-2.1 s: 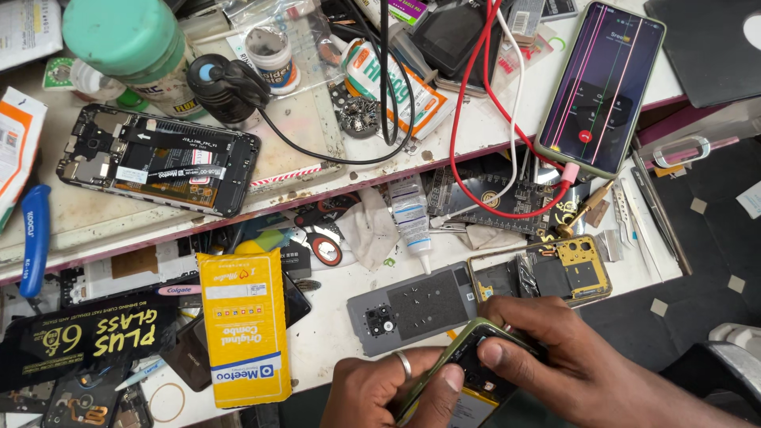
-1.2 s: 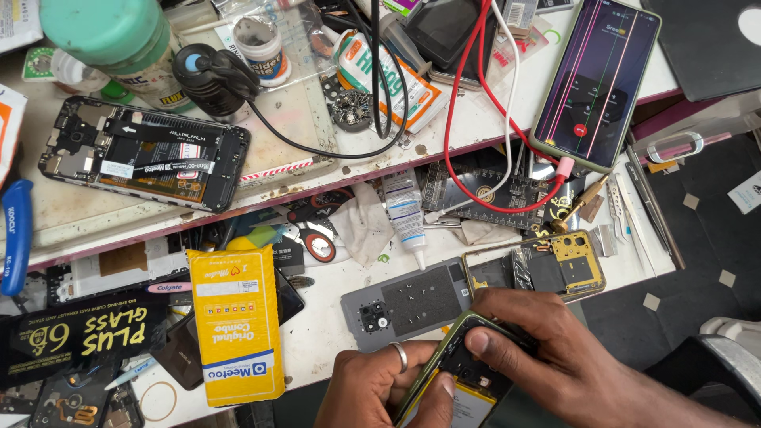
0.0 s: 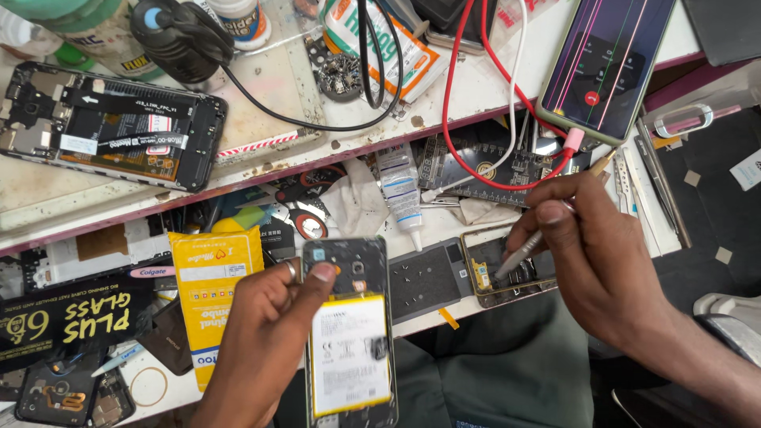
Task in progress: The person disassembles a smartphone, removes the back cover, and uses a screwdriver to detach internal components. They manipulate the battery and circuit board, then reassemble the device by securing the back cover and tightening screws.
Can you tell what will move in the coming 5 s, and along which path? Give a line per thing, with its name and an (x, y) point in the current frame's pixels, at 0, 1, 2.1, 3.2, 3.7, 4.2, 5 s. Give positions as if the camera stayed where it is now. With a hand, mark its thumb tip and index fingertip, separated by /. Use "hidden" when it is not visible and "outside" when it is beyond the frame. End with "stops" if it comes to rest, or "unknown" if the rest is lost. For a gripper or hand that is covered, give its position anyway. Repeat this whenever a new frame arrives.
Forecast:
opened green-edged smartphone with white and yellow battery: (350, 338) (364, 331) (367, 331) (385, 351) stops
silver precision screwdriver with red cap: (534, 241) (484, 267) (477, 273) (485, 284) (485, 289) stops
left hand: (333, 273)/(343, 293) (344, 272)/(363, 286) (356, 276)/(367, 297) (366, 279)/(383, 304) stops
right hand: (542, 210)/(536, 211) (461, 284)/(477, 256) (465, 284)/(491, 257) (472, 292)/(503, 265) (469, 293)/(507, 272) stops

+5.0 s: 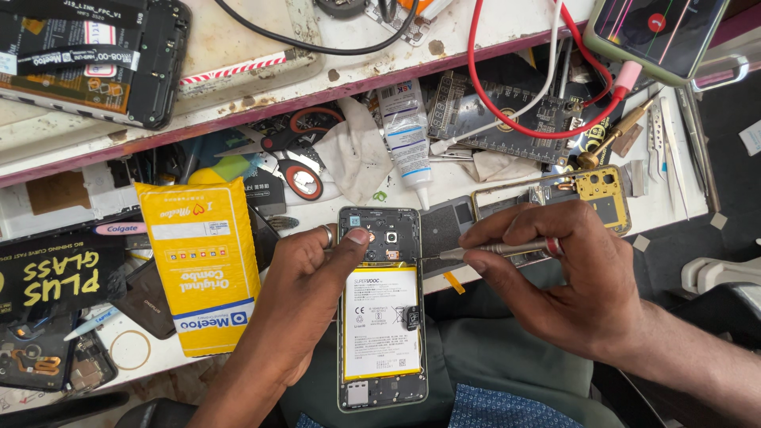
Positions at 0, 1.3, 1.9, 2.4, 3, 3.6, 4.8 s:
opened green-edged smartphone with white and yellow battery: (382, 309) (378, 305) (379, 308) (392, 321) (394, 326) (383, 311) (358, 288)
silver precision screwdriver with red cap: (497, 250) (498, 248) (477, 265) (491, 263) (479, 267) (471, 266) (462, 232)
left hand: (362, 235)/(381, 260) (367, 238)/(385, 258) (371, 242)/(389, 259) (379, 249)/(399, 264) (383, 256)/(399, 272) (373, 245)/(394, 252) (344, 224)/(359, 240)
right hand: (475, 254)/(525, 231) (476, 253)/(524, 228) (466, 297)/(486, 262) (457, 290)/(482, 253) (471, 299)/(498, 259) (470, 291)/(507, 269) (454, 251)/(462, 234)

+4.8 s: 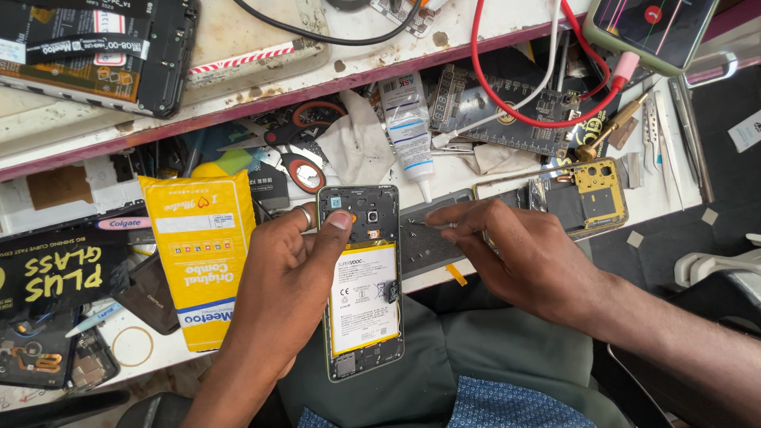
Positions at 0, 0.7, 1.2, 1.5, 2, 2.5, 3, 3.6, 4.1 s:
opened green-edged smartphone with white and yellow battery: (361, 283) (360, 280) (380, 295) (383, 301) (384, 302) (386, 304) (387, 305) (387, 305) (391, 317)
silver precision screwdriver with red cap: (464, 227) (483, 203) (511, 179) (514, 172) (514, 172) (514, 175) (515, 184) (521, 179) (505, 220)
left hand: (347, 218)/(361, 236) (345, 219)/(360, 238) (356, 225)/(379, 241) (361, 228)/(383, 247) (362, 230)/(383, 250) (363, 230)/(386, 249) (369, 234)/(391, 248) (368, 233)/(390, 252) (385, 247)/(391, 269)
right hand: (456, 246)/(464, 229) (481, 211)/(506, 191) (517, 171)/(538, 156) (522, 162)/(543, 148) (521, 161)/(541, 147) (516, 172)/(542, 152) (514, 178)/(545, 155) (521, 177)/(554, 156) (489, 226)/(516, 196)

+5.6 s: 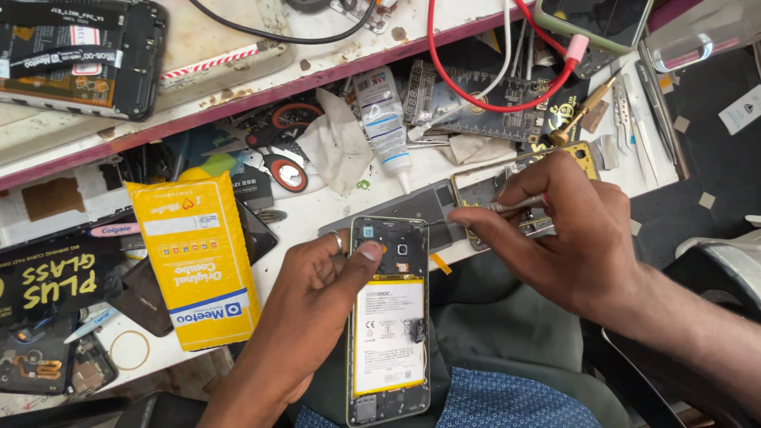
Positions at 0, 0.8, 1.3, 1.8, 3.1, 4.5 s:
opened green-edged smartphone with white and yellow battery: (389, 321) (339, 278) (340, 278) (374, 292) (386, 320) (404, 329)
silver precision screwdriver with red cap: (499, 210) (451, 209) (453, 207) (487, 191) (469, 211) (490, 233)
left hand: (377, 252)/(391, 270) (328, 217)/(344, 229) (332, 218)/(327, 250) (368, 228)/(374, 258) (392, 248)/(404, 275) (403, 270)/(408, 284)
right hand: (465, 221)/(519, 195) (445, 227)/(457, 208) (451, 223)/(469, 199) (480, 198)/(506, 172) (462, 222)/(481, 198) (457, 253)/(499, 205)

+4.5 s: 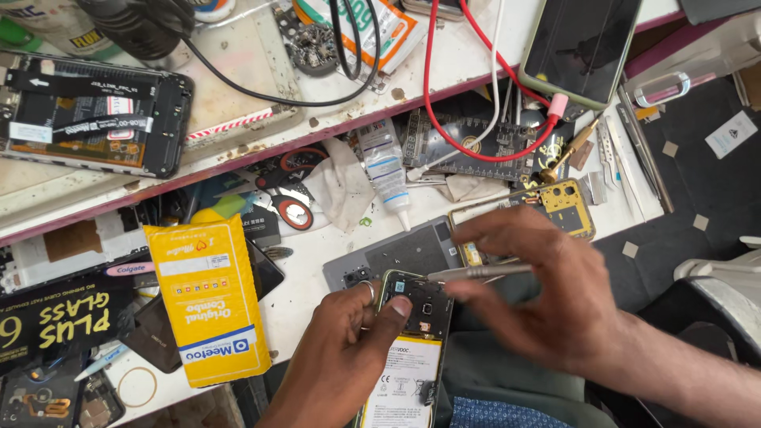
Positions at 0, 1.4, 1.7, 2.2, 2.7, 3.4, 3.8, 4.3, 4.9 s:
opened green-edged smartphone with white and yellow battery: (407, 363) (338, 388) (335, 387) (370, 374) (416, 376) (425, 373) (422, 377) stops
silver precision screwdriver with red cap: (482, 272) hidden (407, 258) (447, 240) (488, 242) (497, 239) stops
left hand: (404, 305)/(409, 318) (338, 317)/(326, 352) (335, 322)/(325, 355) (370, 314)/(370, 341) (425, 312)/(427, 334) (435, 311)/(443, 328) stops
right hand: (452, 290)/(488, 248) (412, 271)/(418, 255) (408, 266)/(413, 251) (441, 240)/(461, 218) (482, 239)/(502, 221) (493, 232)/(510, 218) (495, 236)/(511, 218) (492, 240)/(508, 220) (492, 242)/(509, 222)

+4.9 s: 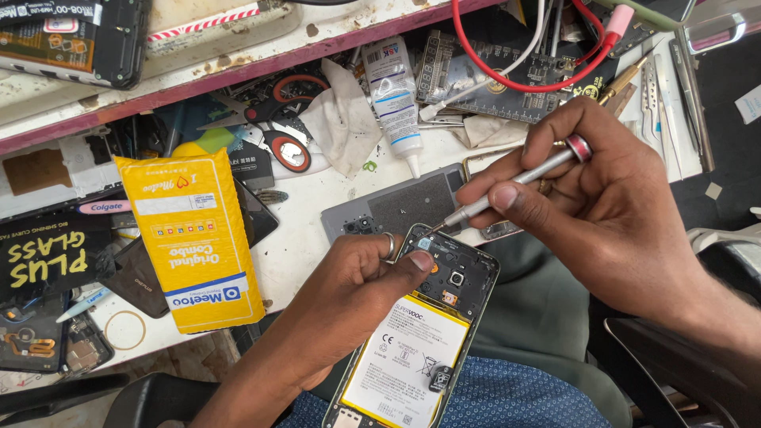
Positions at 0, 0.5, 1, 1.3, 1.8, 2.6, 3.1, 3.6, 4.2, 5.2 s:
opened green-edged smartphone with white and yellow battery: (411, 338) (410, 342) (414, 347) (409, 337) (416, 342) (421, 341) (430, 336) (433, 330) (427, 326) (431, 351)
silver precision screwdriver with red cap: (511, 188) (513, 203) (474, 256) (466, 252) (487, 258) (491, 265) (520, 270) (526, 279) (507, 269) (509, 256)
left hand: (430, 262)/(438, 286) (433, 266)/(428, 300) (434, 275)/(428, 305) (428, 264)/(414, 295) (434, 272)/(417, 280) (429, 280)/(418, 285) (433, 275)/(429, 291) (434, 268)/(428, 297) (432, 267)/(426, 294) (439, 292)/(430, 291)
right hand: (507, 187)/(530, 163) (501, 220)/(528, 191) (467, 302)/(492, 228) (469, 314)/(485, 249) (461, 291)/(490, 245) (455, 295)/(503, 248) (480, 283)/(550, 284) (521, 285)/(601, 295) (498, 289)/(557, 263) (467, 273)/(521, 227)

